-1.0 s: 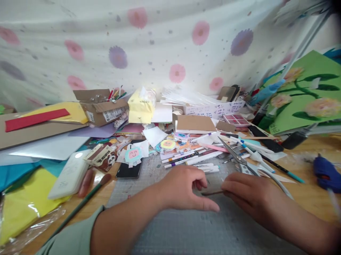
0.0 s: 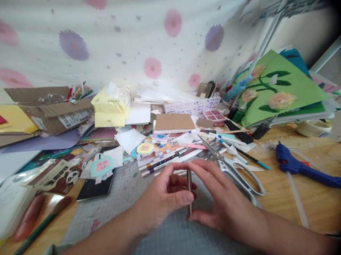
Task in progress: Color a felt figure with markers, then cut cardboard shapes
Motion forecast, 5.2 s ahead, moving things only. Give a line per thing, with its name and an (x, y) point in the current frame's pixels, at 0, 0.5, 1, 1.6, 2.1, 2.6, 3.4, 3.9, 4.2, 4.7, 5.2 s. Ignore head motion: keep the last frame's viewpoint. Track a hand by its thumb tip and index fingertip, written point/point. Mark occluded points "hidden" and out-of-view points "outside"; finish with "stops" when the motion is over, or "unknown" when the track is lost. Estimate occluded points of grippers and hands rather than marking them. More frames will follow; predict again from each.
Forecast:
small brown cardboard piece: (189, 193) (193, 194) (194, 197) (193, 196) (195, 199) (195, 211) (199, 211) (196, 210) stops
small brown cardboard piece: (191, 193) (198, 196) (205, 201) (206, 203) (209, 230) hidden hidden hidden hidden hidden hidden
left hand: (195, 193)/(189, 168) (200, 197)/(195, 174) (202, 200)/(197, 177) (199, 198)/(195, 176) (200, 201)/(199, 178) (203, 209)/(200, 185) (205, 211)/(200, 186) (203, 207)/(201, 185) (205, 209)/(201, 186) (204, 209)/(203, 188) (203, 212)/(202, 189)
right hand: (191, 205)/(186, 164) (199, 212)/(190, 173) (202, 219)/(197, 177) (204, 219)/(198, 174) (209, 208)/(202, 212) (204, 212)/(204, 226) (210, 212)/(206, 232) (210, 214)/(208, 237) (210, 213)/(207, 230) (207, 214)/(204, 231) (207, 213)/(207, 228)

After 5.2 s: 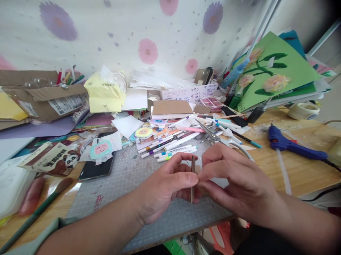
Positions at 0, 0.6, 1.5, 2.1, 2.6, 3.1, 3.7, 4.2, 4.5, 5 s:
small brown cardboard piece: (193, 178) (191, 182) (194, 186) (191, 188) (192, 190) (194, 194) (192, 193) (195, 186) (188, 167) (182, 160)
left hand: (201, 178)/(200, 163) (201, 181)/(200, 168) (200, 183)/(203, 171) (198, 188)/(203, 177) (197, 189)/(205, 179) (197, 187)/(208, 182) (198, 190)/(209, 181) (199, 175)/(206, 167) (196, 168)/(189, 147) (192, 170)/(176, 138)
right hand: (203, 178)/(204, 187) (200, 180)/(204, 198) (202, 180)/(206, 194) (201, 182)/(196, 193) (201, 186)/(195, 196) (202, 185)/(200, 196) (204, 186)/(195, 199) (205, 179)/(200, 182) (205, 173)/(196, 179) (205, 173)/(201, 184)

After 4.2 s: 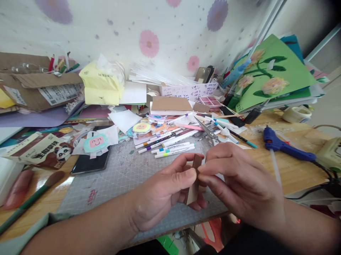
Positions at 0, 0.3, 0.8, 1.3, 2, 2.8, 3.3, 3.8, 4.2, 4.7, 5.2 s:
small brown cardboard piece: (194, 181) (188, 162) (181, 156) (185, 157) (184, 156) (188, 163) (188, 171) (191, 174) (194, 174) (190, 161) (186, 160)
left hand: (198, 171)/(204, 163) (196, 163)/(189, 143) (192, 166)/(176, 133) (196, 167)/(183, 136) (195, 164)/(183, 138) (194, 164)/(191, 147) (192, 164)/(195, 152) (194, 167)/(201, 157) (198, 168)/(201, 153) (198, 169)/(191, 144) (196, 169)/(184, 139)
right hand: (204, 174)/(200, 177) (204, 169)/(196, 174) (204, 169)/(200, 179) (207, 172)/(204, 179) (203, 168)/(196, 177) (204, 167)/(198, 179) (202, 166)/(197, 180) (202, 168)/(199, 183) (203, 170)/(198, 180) (201, 175)/(203, 180) (203, 176)/(199, 177)

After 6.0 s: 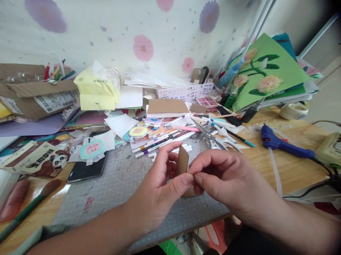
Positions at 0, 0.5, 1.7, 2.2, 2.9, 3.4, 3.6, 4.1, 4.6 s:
small brown cardboard piece: (183, 164) (182, 164) (170, 153) (172, 156) (178, 158) stops
left hand: (191, 172)/(184, 147) (188, 169)/(185, 146) (181, 165)/(165, 133) (183, 166)/(168, 134) (188, 167)/(177, 140) (187, 166)/(175, 139) (188, 166)/(175, 140) (186, 164)/(176, 141) (188, 166)/(178, 143)
right hand: (194, 177)/(193, 180) (190, 178)/(194, 186) (191, 170)/(185, 178) (195, 171)/(189, 180) (197, 173)/(195, 182) (196, 171)/(193, 179) (197, 172)/(193, 179) (193, 169)/(193, 179) (195, 169)/(195, 179)

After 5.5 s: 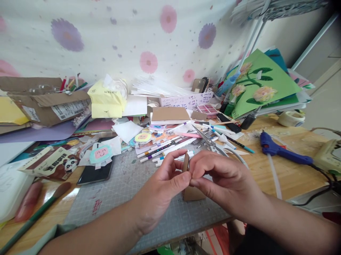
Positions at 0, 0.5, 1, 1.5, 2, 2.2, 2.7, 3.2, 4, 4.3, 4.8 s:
small brown cardboard piece: (186, 166) (185, 166) (177, 161) (177, 161) (182, 163) (181, 163) (182, 165) (180, 163) (181, 163) (183, 165) (185, 168)
left hand: (190, 170)/(189, 153) (191, 169)/(188, 152) (186, 169)/(174, 142) (189, 171)/(175, 142) (190, 169)/(182, 146) (191, 170)/(181, 146) (194, 172)/(182, 147) (192, 169)/(180, 146) (190, 168)/(180, 147) (192, 170)/(183, 150) (194, 174)/(184, 152)
right hand: (193, 179)/(199, 187) (192, 177)/(198, 185) (195, 176)/(189, 183) (198, 175)/(193, 185) (194, 176)/(195, 186) (196, 176)/(195, 185) (199, 178)/(198, 188) (197, 176)/(194, 187) (196, 175)/(198, 186) (198, 178)/(198, 186) (201, 181)/(202, 190)

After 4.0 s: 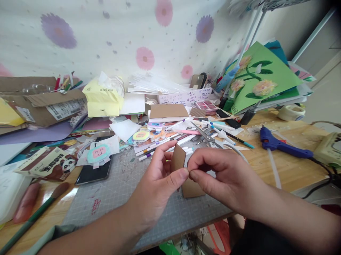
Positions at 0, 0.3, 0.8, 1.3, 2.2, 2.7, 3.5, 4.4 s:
small brown cardboard piece: (178, 160) (181, 162) (182, 165) (183, 167) (184, 165) (175, 160) (179, 162) (182, 163)
left hand: (188, 165)/(178, 144) (190, 167)/(180, 146) (192, 171)/(182, 149) (189, 168)/(186, 150) (190, 169)/(188, 151) (187, 168)/(174, 142) (190, 171)/(179, 144) (190, 172)/(186, 146)
right hand: (194, 172)/(196, 182) (196, 175)/(196, 183) (199, 178)/(200, 187) (194, 174)/(189, 182) (198, 171)/(192, 179) (196, 172)/(189, 181) (198, 178)/(196, 184) (190, 180)/(197, 192)

